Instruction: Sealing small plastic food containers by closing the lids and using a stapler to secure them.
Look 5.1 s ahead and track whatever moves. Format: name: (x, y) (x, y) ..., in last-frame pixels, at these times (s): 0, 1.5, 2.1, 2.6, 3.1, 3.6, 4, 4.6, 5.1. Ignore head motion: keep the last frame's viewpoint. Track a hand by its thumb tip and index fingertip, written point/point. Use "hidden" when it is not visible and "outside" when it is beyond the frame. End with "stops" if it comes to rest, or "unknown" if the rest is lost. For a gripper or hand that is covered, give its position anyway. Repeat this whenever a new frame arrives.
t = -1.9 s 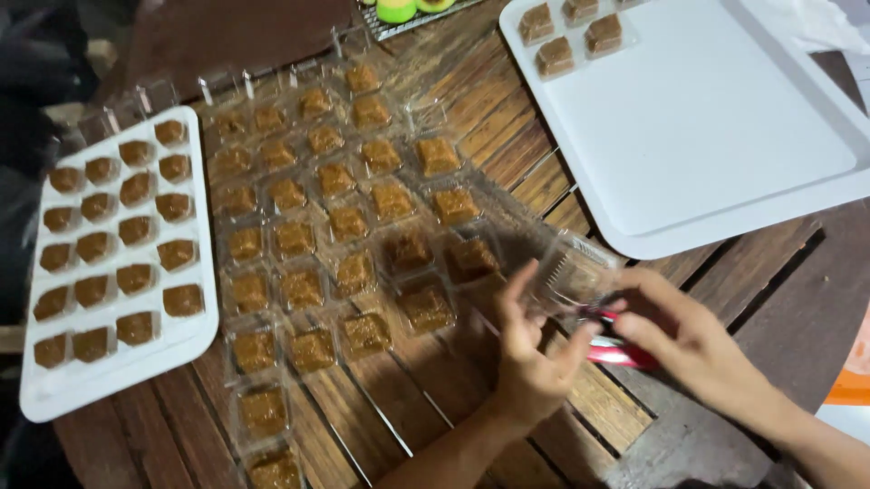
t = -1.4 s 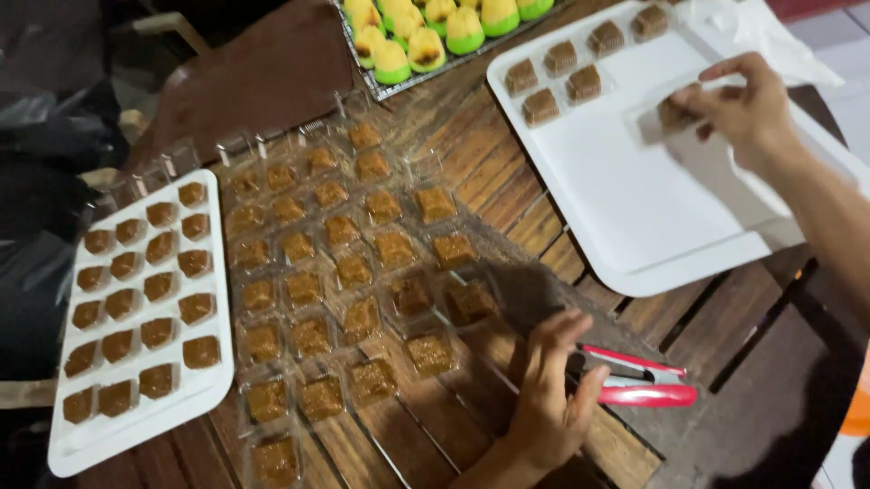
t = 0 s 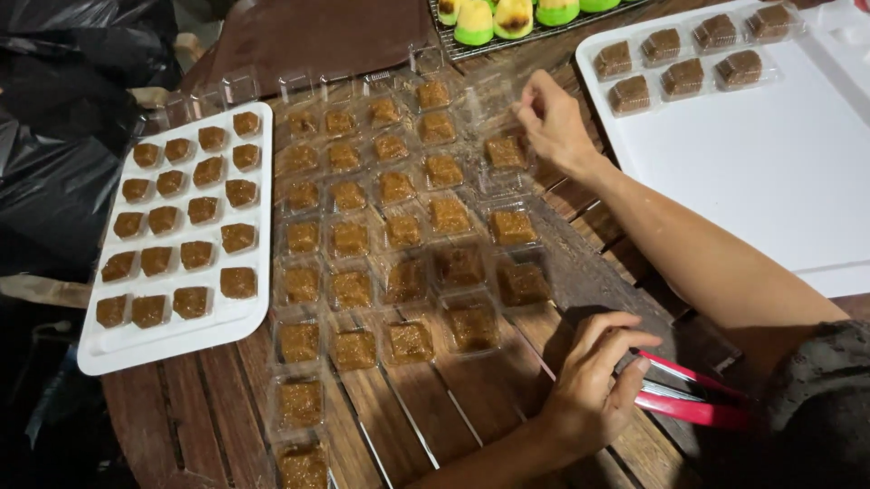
red stapler: (684, 394) (684, 394) (684, 394) (684, 394) (676, 388) (668, 374) (668, 389) (670, 382) (684, 406)
clear plastic container with brown cake: (503, 149) (641, 313) (623, 308) (618, 306) (616, 306) (623, 310) (625, 310) (617, 311) (655, 333)
left hand: (639, 360)/(654, 340) (637, 349)/(600, 284) (627, 348)/(587, 280) (620, 346)/(580, 280) (620, 346)/(577, 278) (628, 349)/(586, 281) (629, 355)/(590, 284) (612, 338)/(582, 289) (668, 379)/(638, 307)
right hand: (526, 107)/(524, 112) (685, 297)/(633, 292) (658, 341)/(641, 285) (706, 329)/(676, 307) (664, 423)/(662, 336) (654, 400)/(638, 354) (657, 389)/(633, 366) (662, 410)/(645, 357) (684, 371)/(665, 326)

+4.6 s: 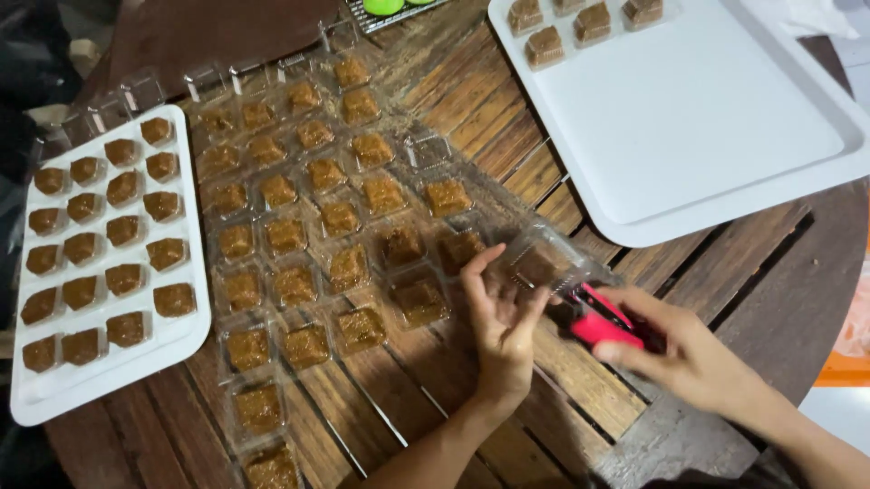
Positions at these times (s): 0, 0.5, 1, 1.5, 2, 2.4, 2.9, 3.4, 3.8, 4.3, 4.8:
red stapler: (605, 323) (618, 344) (618, 344) (618, 344) (618, 344) (618, 344) (618, 344) (618, 344) (618, 344) (630, 323) (645, 326)
clear plastic container with brown cake: (540, 265) (577, 280) (690, 134) (705, 111) (682, 119) (638, 155) (552, 257) (546, 261) (536, 260) (537, 264) (546, 269)
left hand: (542, 292)/(507, 249) (592, 322)/(559, 257) (579, 314)/(570, 268) (573, 305)/(576, 277) (573, 309)/(580, 283) (564, 299)/(546, 259) (567, 304)/(521, 231) (560, 303)/(518, 235) (555, 298)/(511, 236) (556, 300)/(511, 239) (560, 308)/(519, 244)
right hand: (599, 351)/(582, 304) (611, 311)/(593, 272) (697, 129)/(689, 107) (711, 140)/(712, 89) (693, 133)/(696, 92) (670, 137)/(651, 127) (592, 251)/(557, 221) (592, 270)/(556, 229) (609, 277)/(589, 243) (620, 361)/(622, 291) (636, 364)/(634, 286)

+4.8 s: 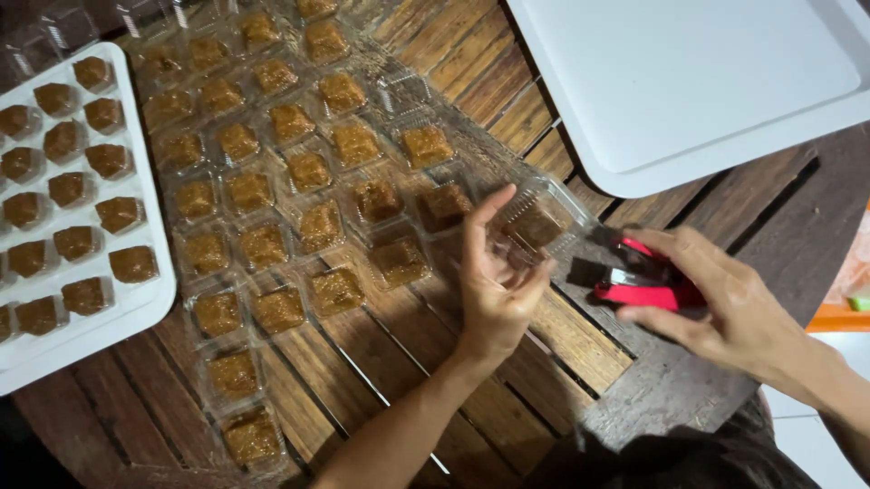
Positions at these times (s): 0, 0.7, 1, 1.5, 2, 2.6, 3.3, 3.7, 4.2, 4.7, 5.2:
red stapler: (642, 281) (689, 296) (691, 294) (673, 284) (655, 299) (625, 299) (613, 302) (614, 299) (615, 294) (709, 280) (778, 273)
clear plastic container with brown cake: (538, 221) (534, 230) (543, 232) (546, 230) (541, 231) (555, 227) (556, 233) (555, 233) (551, 232) (586, 228) (575, 229)
left hand: (552, 264)/(509, 194) (552, 274)/(507, 202) (554, 278)/(516, 203) (558, 275)/(521, 202) (557, 274)/(518, 200) (561, 276)/(522, 200) (562, 277)/(526, 204) (563, 276)/(523, 204) (564, 279)/(522, 204) (594, 261)/(567, 193) (760, 284)/(776, 227)
right hand: (630, 320)/(631, 238) (702, 245)/(611, 292) (702, 237)/(623, 285) (703, 241)/(639, 257) (685, 288)/(628, 267) (624, 284)/(582, 259) (606, 281)/(576, 275) (605, 277)/(575, 273) (599, 279)/(575, 274) (688, 258)/(647, 244) (754, 286)/(739, 235)

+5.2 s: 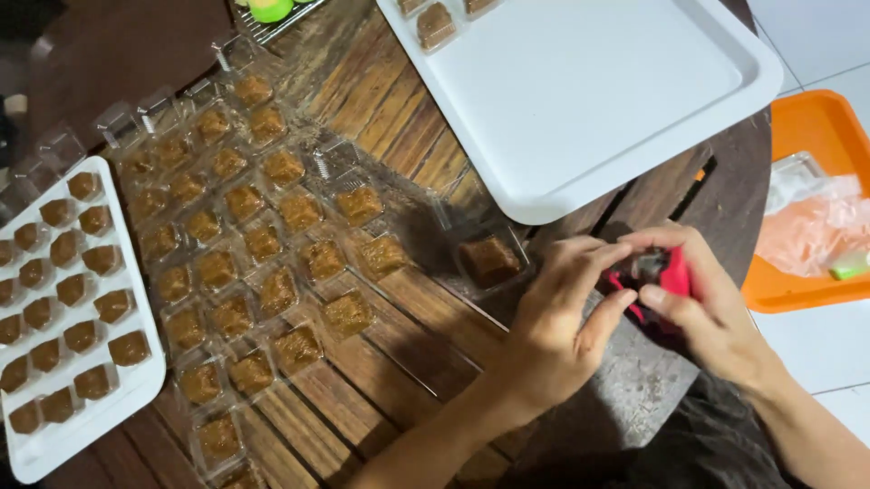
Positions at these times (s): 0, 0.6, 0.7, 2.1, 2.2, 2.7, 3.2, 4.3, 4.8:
red stapler: (655, 278) (649, 285) (643, 286) (631, 316) (620, 320) (599, 323) (604, 333) (613, 274) (598, 267)
left hand: (626, 295)/(623, 244) (645, 294)/(638, 279) (644, 294)/(635, 284) (631, 248)/(657, 256) (625, 244)/(651, 257) (611, 244)/(632, 264) (621, 254)/(633, 267) (647, 254)/(636, 250) (651, 239)/(645, 227)
right hand: (650, 290)/(635, 242) (654, 273)/(640, 254) (671, 260)/(654, 245) (617, 410)/(638, 400) (621, 431)/(609, 411) (621, 448)/(602, 409) (664, 234)/(669, 218) (710, 224)/(646, 213) (708, 215)/(644, 204)

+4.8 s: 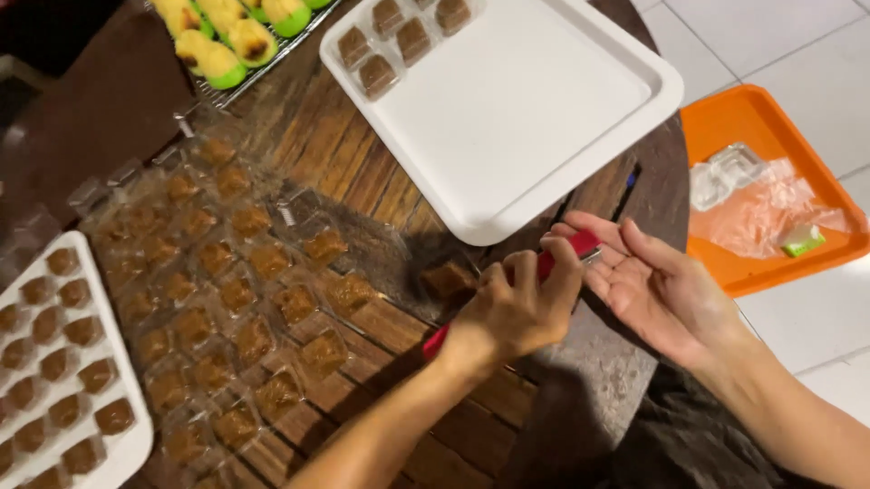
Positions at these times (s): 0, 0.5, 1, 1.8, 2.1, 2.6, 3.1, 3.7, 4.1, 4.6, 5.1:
red stapler: (523, 288) (530, 324) (522, 339) (523, 345) (527, 345) (532, 289) (509, 311) (499, 327) (497, 333) (490, 336) (489, 336)
left hand: (563, 257)/(558, 247) (564, 273)/(568, 262) (562, 272)/(573, 277) (561, 287)/(569, 282) (558, 293)/(564, 278) (544, 284)/(541, 262) (546, 265)/(529, 258) (529, 273)/(533, 247) (527, 275)/(540, 255) (507, 252)/(545, 277) (505, 245)/(554, 283)
right hand: (627, 226)/(573, 222) (627, 251)/(627, 221) (605, 243)/(606, 229) (594, 269)/(578, 247) (602, 253)/(593, 237) (608, 259)/(595, 239) (626, 245)/(611, 244) (591, 265)/(577, 249) (588, 255)/(581, 238) (566, 294)/(553, 273) (554, 294)/(544, 257)

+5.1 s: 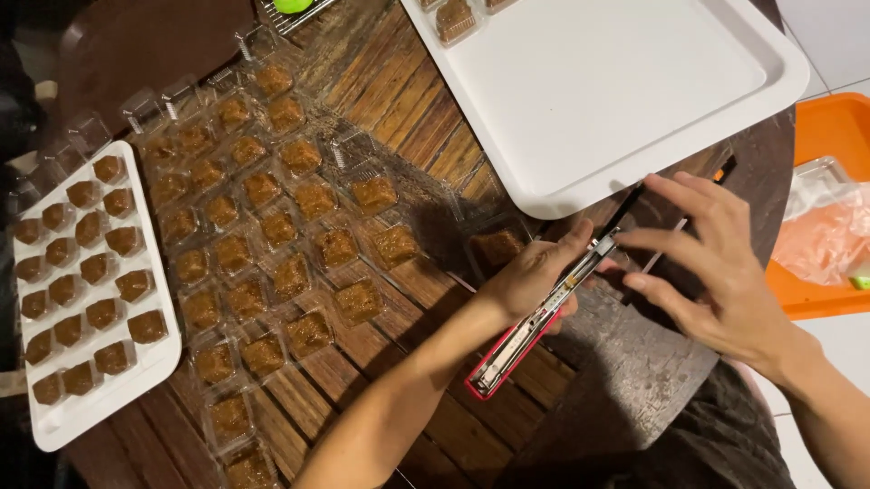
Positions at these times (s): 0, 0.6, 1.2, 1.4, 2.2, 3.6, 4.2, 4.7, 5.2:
red stapler: (541, 315) (609, 283) (656, 298) (644, 294) (644, 292) (592, 319) (590, 321) (558, 311) (560, 323)
clear plastic container with brown cake: (498, 247) (498, 247) (498, 247) (498, 247) (527, 290) (515, 268) (516, 269) (476, 243) (506, 282)
left hand: (584, 222)/(620, 272) (575, 229)/(612, 281) (642, 343)/(610, 254) (492, 202)/(499, 186) (523, 298)/(516, 258) (526, 277)/(506, 238) (528, 278)/(506, 240) (475, 245)/(485, 211) (477, 272)/(516, 240)
right hand: (630, 284)/(624, 243) (621, 277)/(613, 232) (646, 293)/(637, 298) (632, 282)/(607, 281) (620, 288)/(607, 287) (583, 307)/(553, 290) (575, 300)/(553, 304) (541, 339)/(549, 290) (557, 276)/(544, 248)

